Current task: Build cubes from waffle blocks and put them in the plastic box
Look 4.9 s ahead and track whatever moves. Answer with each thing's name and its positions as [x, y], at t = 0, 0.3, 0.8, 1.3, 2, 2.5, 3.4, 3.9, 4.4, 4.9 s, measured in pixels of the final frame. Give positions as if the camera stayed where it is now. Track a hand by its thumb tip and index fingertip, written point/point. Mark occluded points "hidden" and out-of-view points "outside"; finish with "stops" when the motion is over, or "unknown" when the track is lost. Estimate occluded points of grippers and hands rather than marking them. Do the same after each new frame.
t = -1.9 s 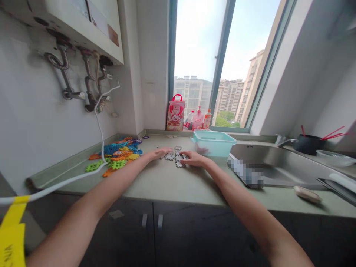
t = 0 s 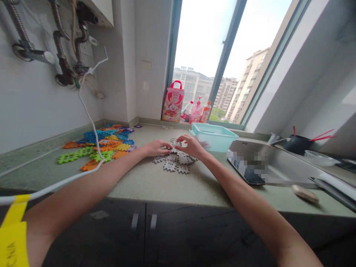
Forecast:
gray waffle block: hidden hidden hidden hidden hidden [185, 154] [185, 157] [187, 152] [177, 142] [172, 144]
gray waffle block: [159, 159] [159, 159] [159, 159] [159, 159] [157, 160] [168, 140] [172, 146] hidden hidden hidden
left hand: [171, 153]/[172, 149] [169, 152]/[169, 144] [169, 153]/[172, 147] [170, 150]/[170, 139] [159, 158]/[155, 153] [167, 144]/[166, 139] [169, 146]/[168, 139] [166, 160]/[171, 157] [163, 160]/[161, 153] [162, 159]/[162, 154]
right hand: [175, 147]/[177, 143] [174, 146]/[174, 147] [174, 143]/[173, 139] [178, 145]/[177, 140] [175, 147]/[174, 146] [189, 156]/[181, 154] [189, 158]/[183, 152] [188, 154]/[186, 151] [177, 140]/[177, 136] [173, 142]/[174, 143]

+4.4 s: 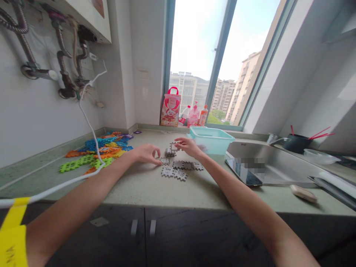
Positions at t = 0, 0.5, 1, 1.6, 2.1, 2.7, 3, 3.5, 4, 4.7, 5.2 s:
gray waffle block: [198, 166] [198, 166] [198, 166] [198, 166] [198, 166] [198, 166] [198, 166] [198, 166] [193, 166] [168, 147] hidden
gray waffle block: [188, 165] [188, 165] [188, 165] [188, 165] [188, 165] [186, 165] [182, 152] [170, 147] [170, 146] hidden hidden
gray waffle block: [165, 161] [164, 161] [165, 162] [164, 163] [163, 163] [168, 144] [170, 147] hidden hidden hidden hidden
gray waffle block: [178, 165] [178, 165] [178, 165] [177, 144] [170, 150] hidden hidden hidden hidden hidden hidden
left hand: [161, 165]/[159, 158] [160, 164]/[160, 159] [160, 165]/[163, 159] [158, 165]/[160, 160] [158, 166]/[159, 161] [166, 148]/[163, 145] [166, 144]/[162, 144] [159, 147]/[163, 148] [158, 150]/[164, 146] [162, 154]/[166, 153] [162, 154]/[166, 152]
right hand: [174, 144]/[174, 141] [171, 146]/[172, 147] [182, 170]/[180, 164] [179, 148]/[178, 145] [174, 149]/[173, 145] [190, 172]/[187, 163] [182, 156]/[181, 152] [170, 147]/[172, 146] [197, 172]/[192, 163] [171, 146]/[171, 145] [170, 177]/[169, 168]

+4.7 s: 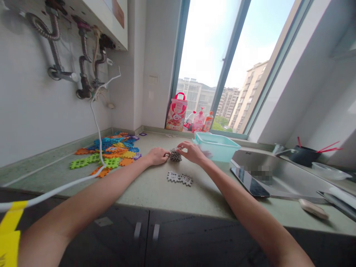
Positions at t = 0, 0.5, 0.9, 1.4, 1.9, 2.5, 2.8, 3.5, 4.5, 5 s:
gray waffle block: [186, 180] [186, 180] [186, 180] [186, 180] [181, 177] [177, 146] [176, 148] hidden hidden hidden
gray waffle block: [174, 177] [173, 176] [172, 161] [175, 150] [175, 150] hidden hidden hidden hidden hidden
stack of gray waffle blocks: [176, 156] [176, 156] [176, 156] [176, 156] [176, 156] [176, 156] [175, 154] [173, 154] [188, 138] [231, 130]
left hand: [167, 157]/[171, 156] [167, 157]/[171, 155] [167, 157]/[171, 149] [166, 157]/[172, 148] [166, 157]/[171, 148] [167, 157]/[171, 150] [167, 157]/[171, 151] [166, 156]/[170, 150] [161, 153]/[164, 150] [160, 154]/[164, 151]
right hand: [177, 150]/[177, 149] [176, 181]/[174, 172] [177, 166]/[173, 161] [178, 152]/[178, 150] [185, 186]/[180, 174] [176, 149]/[178, 143] [173, 152]/[175, 143] [171, 160]/[169, 149] [183, 143]/[182, 134] [224, 132]/[229, 124]

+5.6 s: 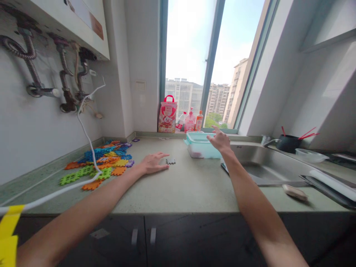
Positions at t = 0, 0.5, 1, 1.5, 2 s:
gray waffle block: [171, 162] [172, 163] [200, 130] hidden hidden
left hand: [167, 164]/[168, 155] [177, 166]/[174, 161] [206, 135]/[200, 128] [179, 165]/[179, 156] [171, 164]/[173, 161]
right hand: [208, 135]/[212, 126] [240, 161]/[239, 157] [232, 174]/[239, 161] [237, 168]/[239, 160] [248, 166]/[238, 163]

